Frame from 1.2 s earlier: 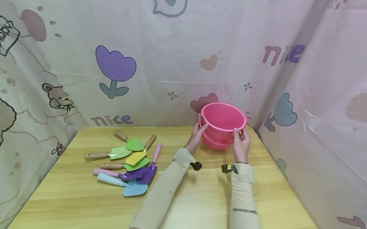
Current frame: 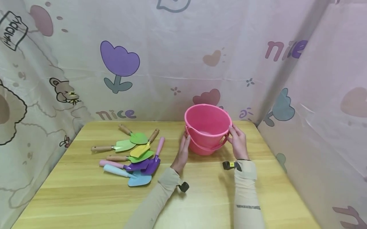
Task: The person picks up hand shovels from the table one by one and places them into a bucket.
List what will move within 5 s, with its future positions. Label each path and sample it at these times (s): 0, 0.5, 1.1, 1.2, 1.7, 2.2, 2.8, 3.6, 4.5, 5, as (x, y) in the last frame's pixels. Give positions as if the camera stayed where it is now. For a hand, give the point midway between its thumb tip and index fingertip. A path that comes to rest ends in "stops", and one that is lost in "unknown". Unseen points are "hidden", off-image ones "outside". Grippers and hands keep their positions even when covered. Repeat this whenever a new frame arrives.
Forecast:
pale green trowel with wooden handle: (115, 148) (115, 148) (115, 148) (115, 148) (115, 148) (115, 148) (114, 147) (103, 145) (105, 136) (111, 131)
left hand: (184, 132) (182, 138) (173, 140) (167, 138) (99, 132) (80, 146) (86, 147) (77, 143) (78, 137) (82, 132)
right hand: (228, 124) (222, 124) (222, 126) stops

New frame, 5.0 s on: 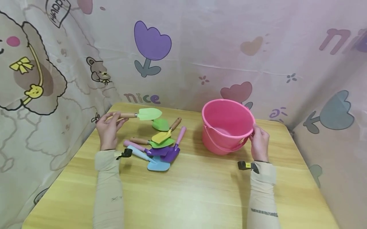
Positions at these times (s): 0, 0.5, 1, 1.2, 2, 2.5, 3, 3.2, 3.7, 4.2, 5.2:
pale green trowel with wooden handle: (138, 115) (143, 112) (151, 109) (157, 107) (174, 109) (190, 108) (203, 111) (207, 113) (213, 119) (209, 118) (208, 119)
left hand: (112, 113) (117, 109) (123, 106) (130, 104) (148, 104) (165, 101) (181, 100) (189, 101) (205, 107) (209, 115) (207, 116)

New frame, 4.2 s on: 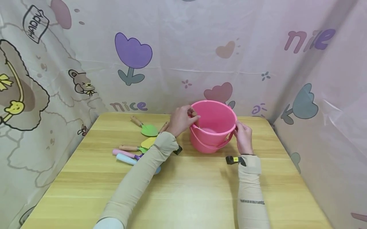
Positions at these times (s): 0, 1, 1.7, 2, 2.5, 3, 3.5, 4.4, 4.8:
bright green pointed trowel with wooden handle: (139, 149) (139, 149) (139, 149) (139, 149) (139, 149) (137, 150) (137, 149) (132, 145) (127, 142)
left hand: (194, 116) (192, 117) (172, 115) (141, 121) (115, 134) (114, 142) (118, 143) (115, 137) (107, 134)

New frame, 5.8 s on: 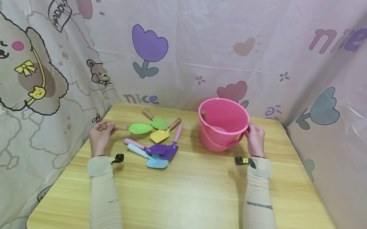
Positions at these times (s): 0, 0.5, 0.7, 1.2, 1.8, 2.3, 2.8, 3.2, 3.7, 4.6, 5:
bright green pointed trowel with wooden handle: (129, 128) (133, 120) (137, 118) (152, 116) (176, 110) (194, 112) (207, 116) (214, 120) (214, 123) (209, 119) (210, 119)
left hand: (106, 122) (108, 116) (112, 113) (126, 109) (151, 101) (171, 102) (188, 104) (198, 108) (204, 113) (206, 118) (207, 119)

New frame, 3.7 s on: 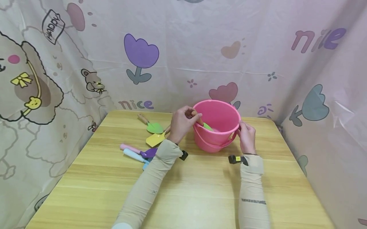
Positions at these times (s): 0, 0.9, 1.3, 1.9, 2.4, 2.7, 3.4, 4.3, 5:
left hand: (195, 114) (198, 120) (198, 120) (182, 119) (142, 126) (120, 135) (117, 144) (120, 141) (117, 135)

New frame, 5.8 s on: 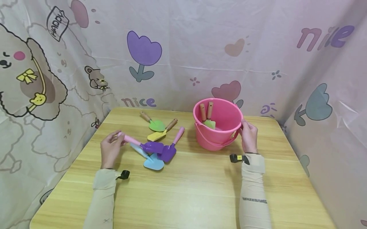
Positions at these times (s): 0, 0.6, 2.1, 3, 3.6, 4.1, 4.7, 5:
purple square shovel with pink handle: (142, 145) (141, 141) (161, 117) (183, 113) (193, 114) (200, 118) (202, 120) (200, 116)
left hand: (116, 133) (114, 131) (131, 108) (155, 103) (170, 100) (181, 102) (196, 108) (198, 111)

